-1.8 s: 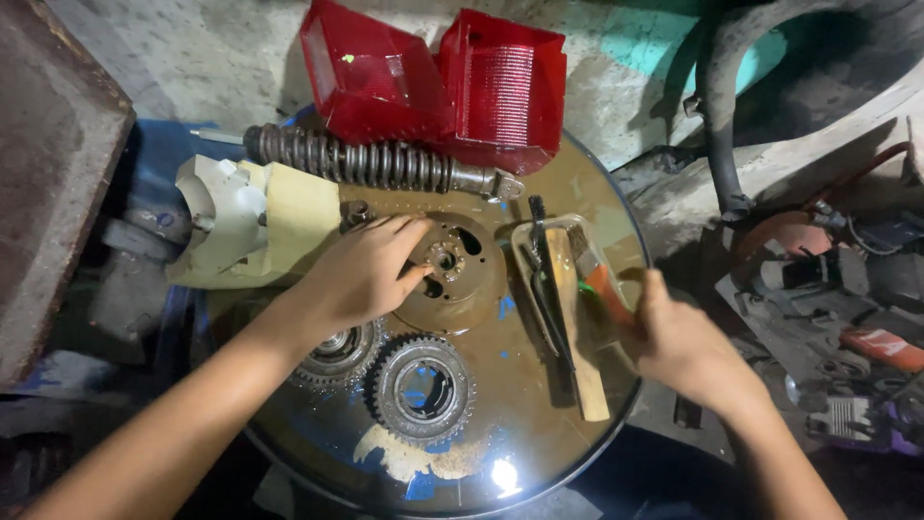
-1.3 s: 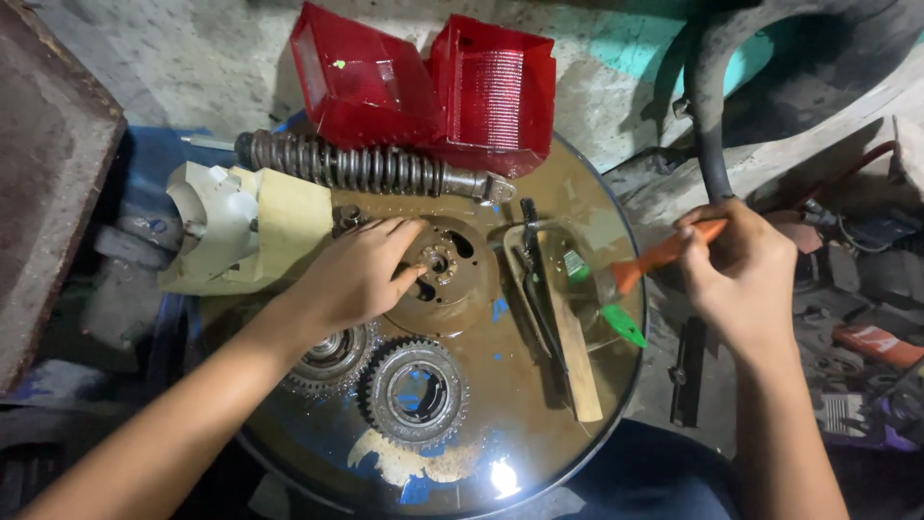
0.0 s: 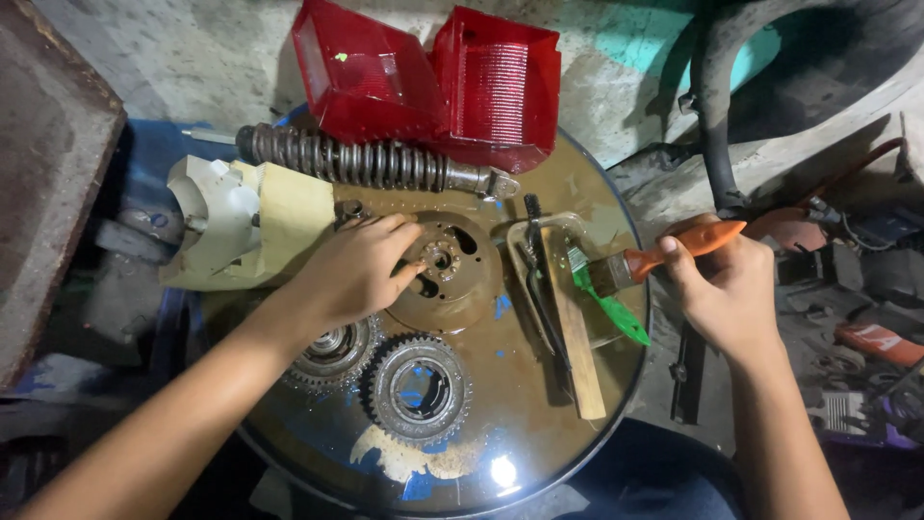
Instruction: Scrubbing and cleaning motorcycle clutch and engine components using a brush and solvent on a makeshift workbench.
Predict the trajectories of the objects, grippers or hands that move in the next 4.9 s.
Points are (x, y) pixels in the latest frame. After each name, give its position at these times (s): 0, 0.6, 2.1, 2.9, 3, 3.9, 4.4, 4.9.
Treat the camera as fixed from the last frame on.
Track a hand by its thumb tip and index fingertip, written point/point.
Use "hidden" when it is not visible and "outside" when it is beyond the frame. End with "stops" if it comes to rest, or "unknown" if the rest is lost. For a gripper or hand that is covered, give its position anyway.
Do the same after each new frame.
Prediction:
orange-handled paintbrush: (651, 257) (584, 262) (548, 296) (535, 321) (538, 318) (603, 289) (611, 253) (587, 217)
round brown metal clutch housing: (439, 269) (438, 268) (445, 269) (443, 270) (442, 269) (461, 241) (449, 246) (444, 243)
left hand: (418, 265)/(420, 232) (422, 283)/(427, 241) (418, 322)/(443, 265) (396, 322)/(424, 282) (399, 323)/(424, 282) (436, 291)/(437, 232) (435, 293)/(428, 237) (434, 278)/(433, 237)
right hand: (669, 238)/(674, 257) (595, 252)/(601, 275) (557, 313)/(550, 309) (543, 343)/(541, 338) (548, 341)/(545, 334) (629, 314)/(624, 295) (657, 248)/(635, 239) (627, 200)/(611, 203)

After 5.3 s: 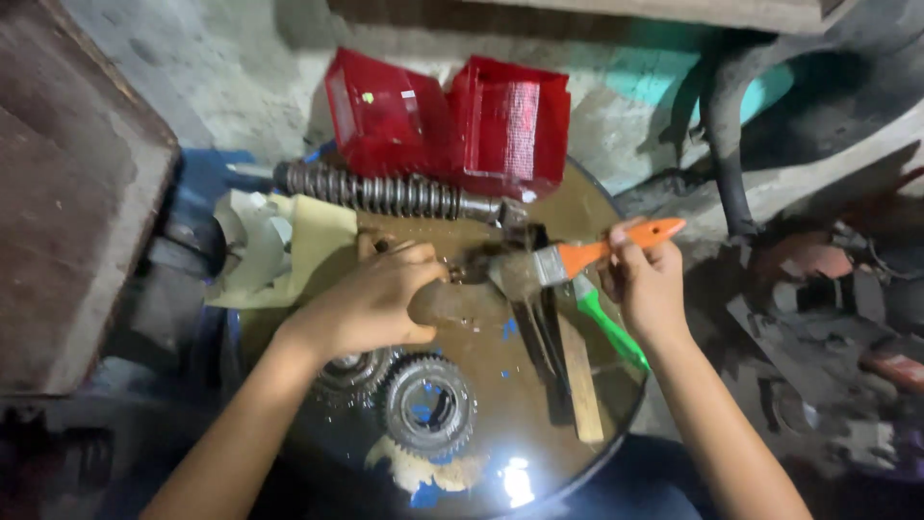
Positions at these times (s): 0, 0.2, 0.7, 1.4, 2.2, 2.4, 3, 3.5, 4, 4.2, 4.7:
orange-handled paintbrush: (583, 256) (540, 255) (536, 260) (622, 273) (644, 283) (615, 269) (547, 279) (584, 253) (583, 262) (581, 266) (592, 262)
left hand: (432, 333)/(442, 289) (426, 337)/(434, 290) (409, 345)/(416, 294) (411, 340)/(418, 287) (428, 338)/(426, 295) (423, 344)/(423, 288) (421, 345)/(422, 289) (442, 344)/(439, 292) (473, 358)/(460, 306) (477, 352)/(457, 306) (467, 335)/(451, 289)
right hand: (611, 227)/(602, 237) (564, 226)/(556, 244) (551, 237)/(542, 248) (634, 254)/(631, 261) (662, 269)/(661, 295) (648, 253)/(639, 250) (558, 268)/(554, 261) (608, 232)/(600, 239) (605, 230)/(598, 241) (608, 236)/(597, 247) (630, 249)/(615, 246)

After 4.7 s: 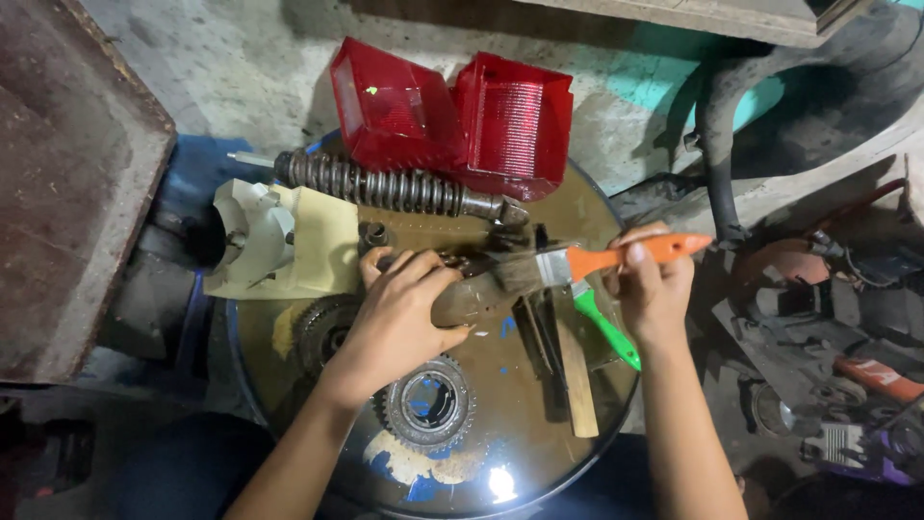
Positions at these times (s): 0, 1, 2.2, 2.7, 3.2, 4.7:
orange-handled paintbrush: (595, 260) (575, 287) (622, 259) (609, 302) (623, 269) (570, 253)
left hand: (472, 328)/(458, 283) (472, 318)/(459, 269) (467, 317)/(455, 268) (462, 310)/(447, 263) (463, 312)/(452, 266) (461, 316)/(452, 270)
right hand: (632, 247)/(617, 245) (607, 284)/(598, 277) (652, 255)/(647, 249) (611, 292)/(614, 298) (656, 261)/(648, 255) (604, 234)/(591, 240)

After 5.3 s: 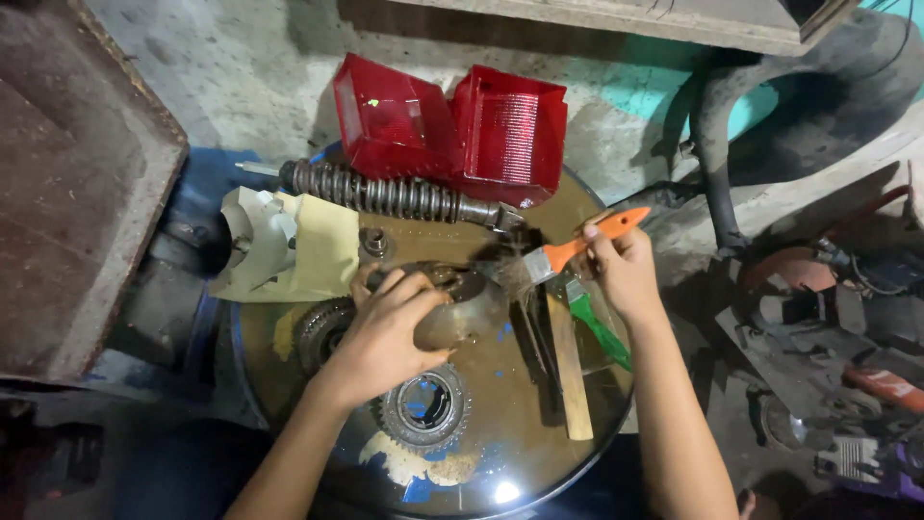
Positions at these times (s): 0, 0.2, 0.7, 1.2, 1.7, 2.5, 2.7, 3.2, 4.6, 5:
orange-handled paintbrush: (566, 251) (549, 276) (541, 296) (549, 282) (596, 249) (605, 243) (607, 240) (634, 236) (546, 273) (549, 288)
round brown metal clutch housing: (445, 303) (438, 309) (438, 317) (434, 313) (443, 272) (438, 239) (438, 239) (456, 242) (445, 304) (439, 308)
left hand: (446, 356)/(444, 307) (441, 361)/(442, 315) (435, 379)/(438, 333) (428, 375)/(430, 328) (443, 305)/(434, 266) (453, 251)/(437, 223) (480, 242)/(440, 220) (479, 229)/(468, 216) (462, 336)/(452, 252) (451, 337)/(434, 241)
right hand: (584, 228)/(580, 239) (574, 257)/(565, 262) (559, 267)/(552, 276) (567, 261)/(563, 265) (623, 227)/(612, 234) (633, 220)/(622, 227) (634, 220)/(624, 229) (664, 213)/(653, 223) (568, 251)/(564, 260) (574, 263)/(565, 275)

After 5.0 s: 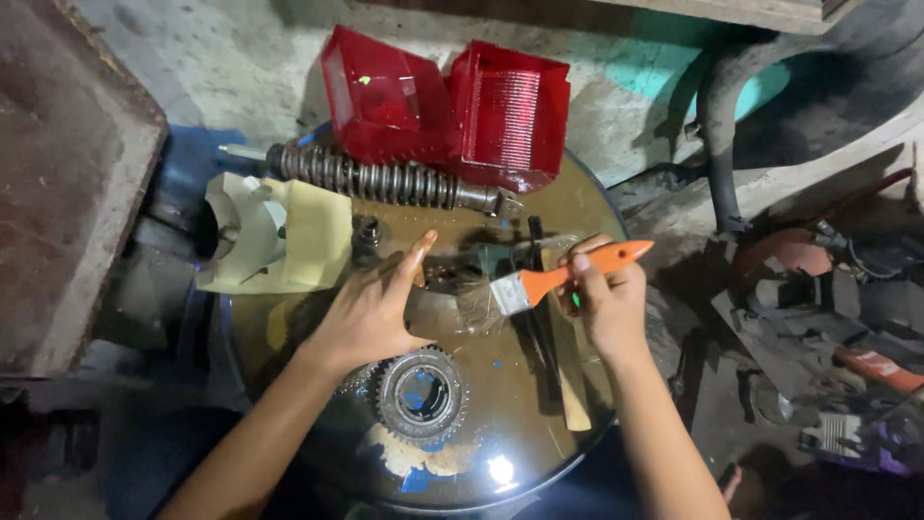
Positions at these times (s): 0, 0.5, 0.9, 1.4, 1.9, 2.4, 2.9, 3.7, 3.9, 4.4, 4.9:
orange-handled paintbrush: (550, 280) (561, 284) (560, 285) (564, 265) (568, 259) (564, 261) (610, 282) (628, 272) (623, 261) (559, 257) (559, 261)
round brown metal clutch housing: (437, 303) (441, 302) (444, 301) (440, 297) (438, 297) (429, 291) stops
left hand: (450, 332)/(432, 234) (444, 325)/(442, 267) (445, 319)/(439, 272) (424, 319)/(422, 267) (425, 329)/(414, 254) (405, 309)/(399, 238) (403, 302)/(391, 234) (409, 315)/(397, 235) (406, 305)/(396, 233) stops
right hand: (576, 255)/(567, 266) (591, 264)/(587, 266) (587, 261)/(580, 268) (589, 250)/(580, 256) (587, 234)/(580, 243) (589, 245)/(576, 247) (601, 281)/(608, 286) (641, 258)/(639, 273) (641, 246)/(638, 264) (585, 233)/(573, 237) (583, 237)/(571, 246)

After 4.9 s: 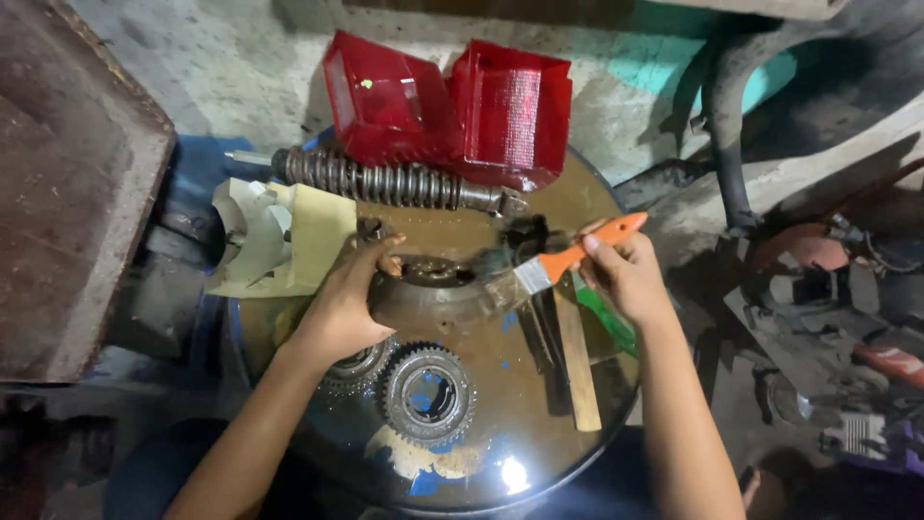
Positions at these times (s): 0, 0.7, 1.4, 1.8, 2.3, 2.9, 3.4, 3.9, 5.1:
orange-handled paintbrush: (563, 260) (563, 261) (566, 240) (569, 236) (572, 239) (537, 265) (546, 224) (541, 245) (564, 261)
round brown metal clutch housing: (432, 295) (431, 296) (429, 286) (427, 276) (426, 269) (427, 265) (425, 256) (419, 269) (436, 263)
left hand: (408, 309)/(400, 239) (396, 302)/(399, 233) (385, 300)/(394, 216) (395, 294)/(408, 217) (396, 289)/(407, 224) (407, 283)/(422, 231) (401, 283)/(416, 229) (403, 286)/(418, 234) (428, 284)/(419, 207)
right hand: (586, 235)/(575, 246) (592, 239)/(577, 239) (596, 219)/(586, 225) (601, 216)/(591, 220) (610, 224)/(597, 224) (546, 262)/(544, 262) (566, 212)/(563, 223) (575, 230)/(565, 233) (587, 255)/(583, 253)

